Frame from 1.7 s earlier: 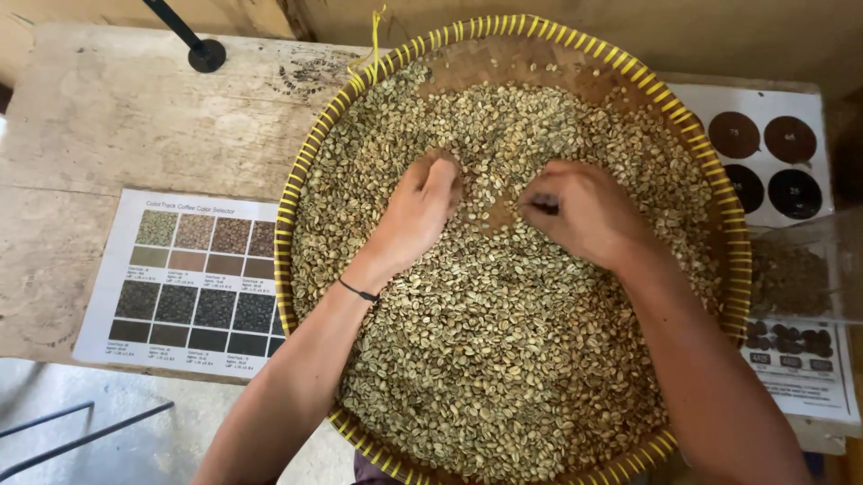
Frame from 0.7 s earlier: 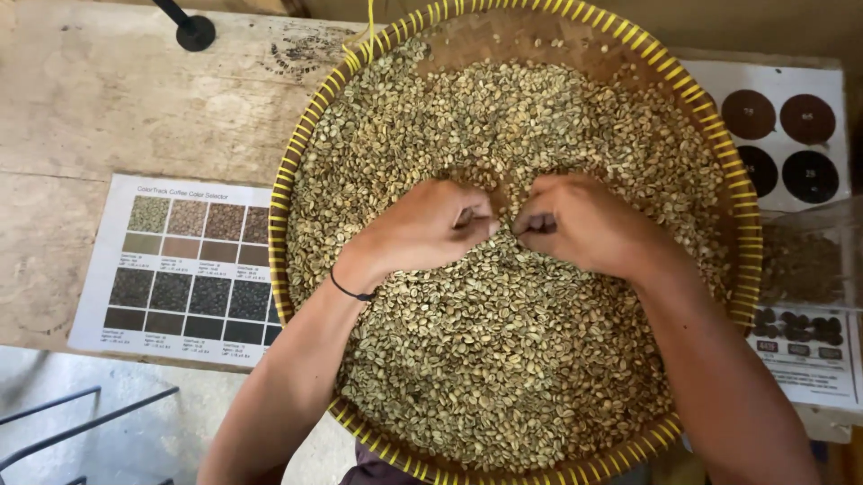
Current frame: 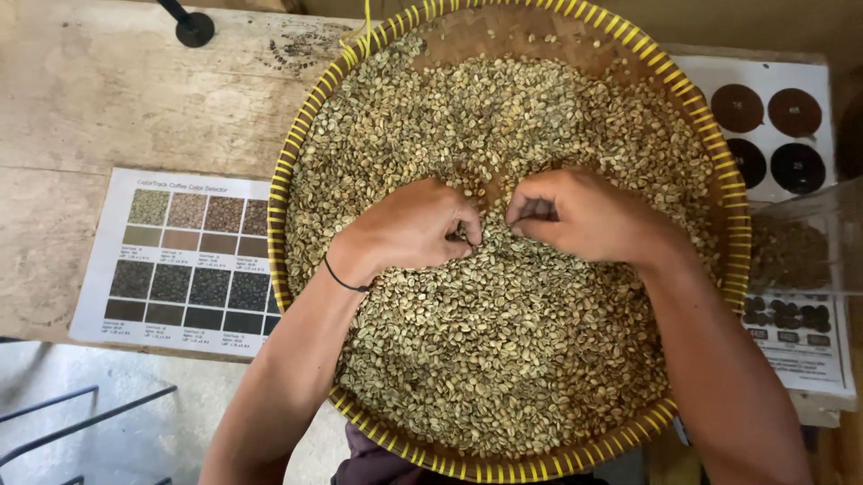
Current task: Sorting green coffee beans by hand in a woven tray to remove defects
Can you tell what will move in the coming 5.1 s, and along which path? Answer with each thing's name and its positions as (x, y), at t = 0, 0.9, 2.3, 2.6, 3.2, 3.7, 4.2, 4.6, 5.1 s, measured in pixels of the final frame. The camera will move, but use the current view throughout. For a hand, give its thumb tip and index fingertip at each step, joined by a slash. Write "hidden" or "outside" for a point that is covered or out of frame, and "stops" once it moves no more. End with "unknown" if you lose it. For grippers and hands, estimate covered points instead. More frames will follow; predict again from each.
left hand: (470, 253)/(479, 244) (466, 173)/(471, 176) (464, 163)/(462, 180) (472, 190)/(489, 199) (474, 225)/(483, 223) (481, 258)/(490, 247) (473, 237)/(481, 231) (495, 244)/(499, 238) (480, 183)/(483, 191)
right hand: (529, 226)/(518, 232) (496, 248)/(487, 252) (500, 225)/(488, 223) (534, 198)/(516, 193) (498, 245)/(492, 236) (513, 249)/(508, 243) (536, 210)/(522, 209) (541, 225)/(522, 221) (523, 245)/(514, 226)

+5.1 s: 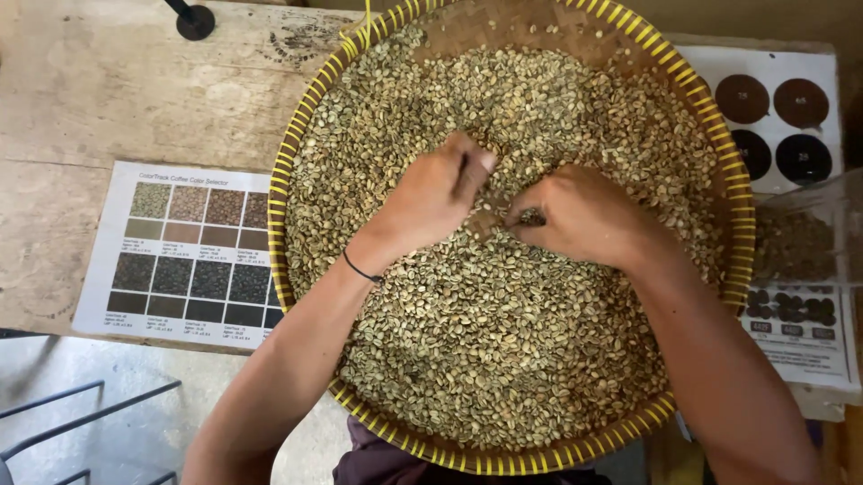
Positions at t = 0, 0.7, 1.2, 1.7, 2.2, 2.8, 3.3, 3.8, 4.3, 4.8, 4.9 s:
left hand: (482, 173)/(484, 182) (471, 167)/(491, 178) (480, 171)/(494, 191) (487, 174)/(501, 190) (482, 154)/(487, 184) (485, 154)/(496, 208) (408, 98)/(426, 146) (422, 116)/(416, 153) (467, 169)/(466, 171) (470, 152)/(517, 165) (463, 146)/(510, 159)
right hand: (525, 236)/(516, 217) (521, 211)/(508, 207) (526, 230)/(525, 219) (524, 235)/(526, 238) (520, 214)/(511, 210) (486, 217)/(480, 214) (571, 108)/(576, 89) (472, 250)/(443, 241) (544, 208)/(541, 203) (503, 155)/(480, 175) (525, 150)/(489, 163)

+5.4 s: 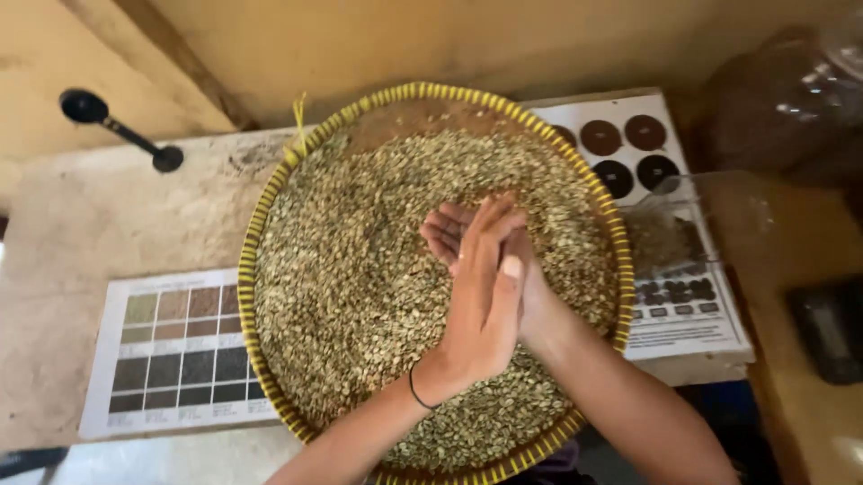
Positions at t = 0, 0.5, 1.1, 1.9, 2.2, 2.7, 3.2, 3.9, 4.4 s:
left hand: (511, 258)/(528, 212) (490, 295)/(478, 240) (543, 414)/(555, 358) (437, 244)/(439, 205) (399, 272)/(401, 228) (367, 256)/(351, 215) (402, 258)/(399, 218) (379, 259)/(382, 214) (394, 306)/(400, 292)
right hand: (449, 257)/(443, 201) (568, 255)/(609, 310) (725, 218)/(697, 189) (486, 276)/(485, 225) (475, 265)/(467, 219) (457, 247)/(449, 209) (468, 237)/(459, 212) (436, 259)/(425, 249) (433, 268)/(425, 266)

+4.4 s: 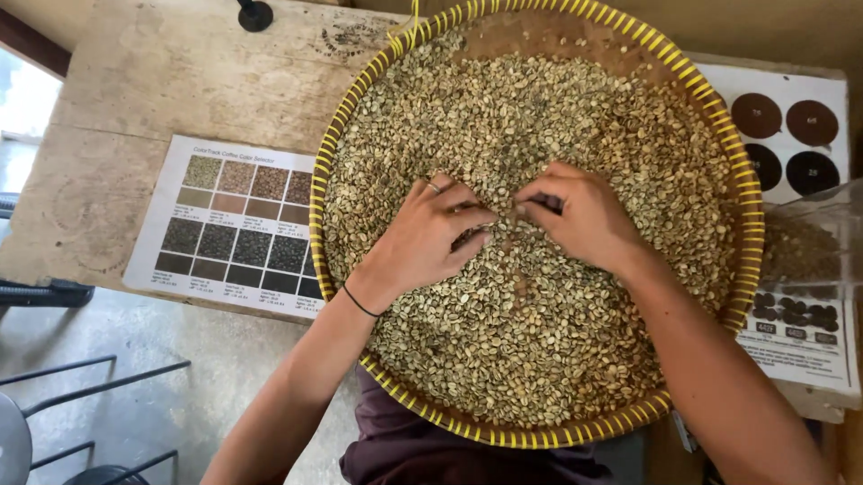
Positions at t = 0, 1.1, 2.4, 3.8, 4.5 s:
left hand: (486, 238)/(493, 224) (489, 198)/(493, 198) (486, 192)/(509, 189) (484, 181)/(502, 203) (520, 259)/(522, 254)
right hand: (533, 209)/(523, 205) (527, 242)/(526, 237) (557, 230)/(543, 221) (533, 248)/(525, 243) (562, 233)/(548, 228)

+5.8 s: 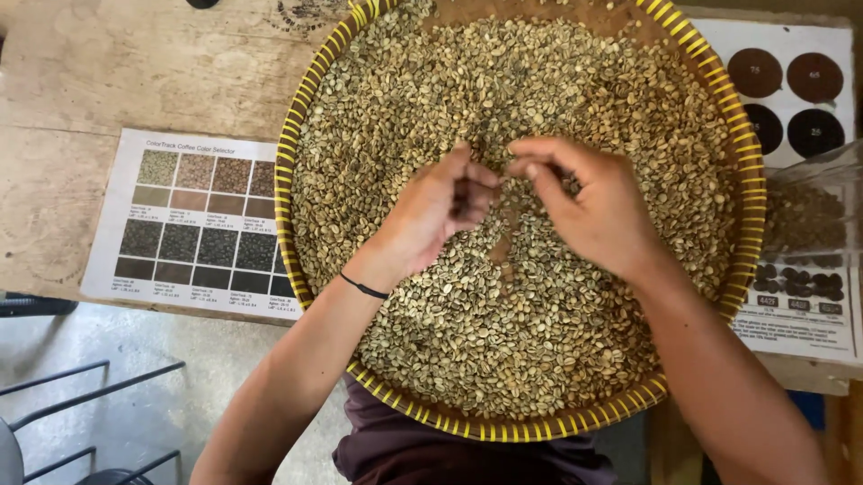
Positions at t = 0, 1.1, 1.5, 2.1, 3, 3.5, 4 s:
left hand: (463, 147)/(498, 186) (429, 190)/(426, 183) (426, 145)/(455, 199) (417, 201)/(434, 197) (407, 152)/(413, 168) (431, 151)/(449, 189) (354, 115)/(379, 157)
right hand: (535, 178)/(505, 150) (454, 222)/(449, 218) (461, 193)/(449, 194) (488, 196)/(478, 192) (454, 215)/(449, 212) (442, 201)/(446, 194) (461, 215)/(443, 209)

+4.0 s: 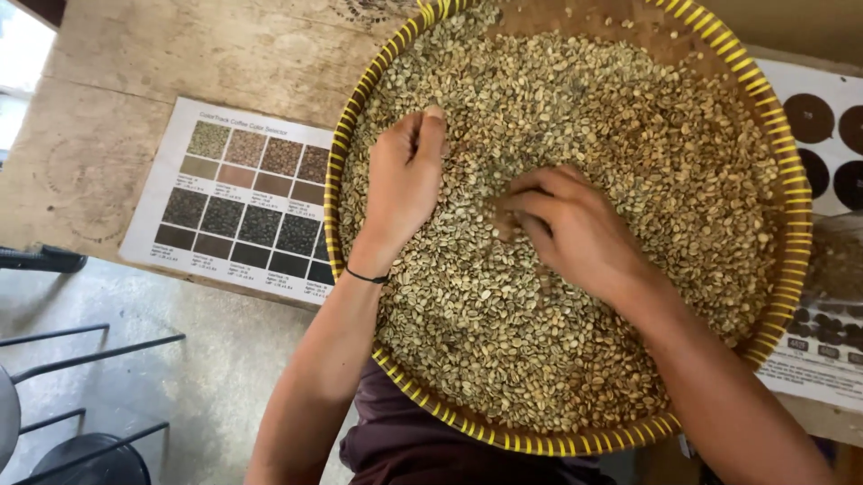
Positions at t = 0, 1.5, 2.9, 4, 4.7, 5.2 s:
left hand: (433, 112)/(449, 156) (481, 189)/(482, 185) (498, 162)/(513, 178) (543, 257)/(546, 251) (508, 171)/(522, 184) (526, 193)/(539, 197)
right hand: (521, 224)/(503, 216) (526, 223)/(522, 217) (549, 242)/(545, 237) (573, 233)/(564, 232) (561, 246)/(552, 227) (571, 236)/(559, 223)

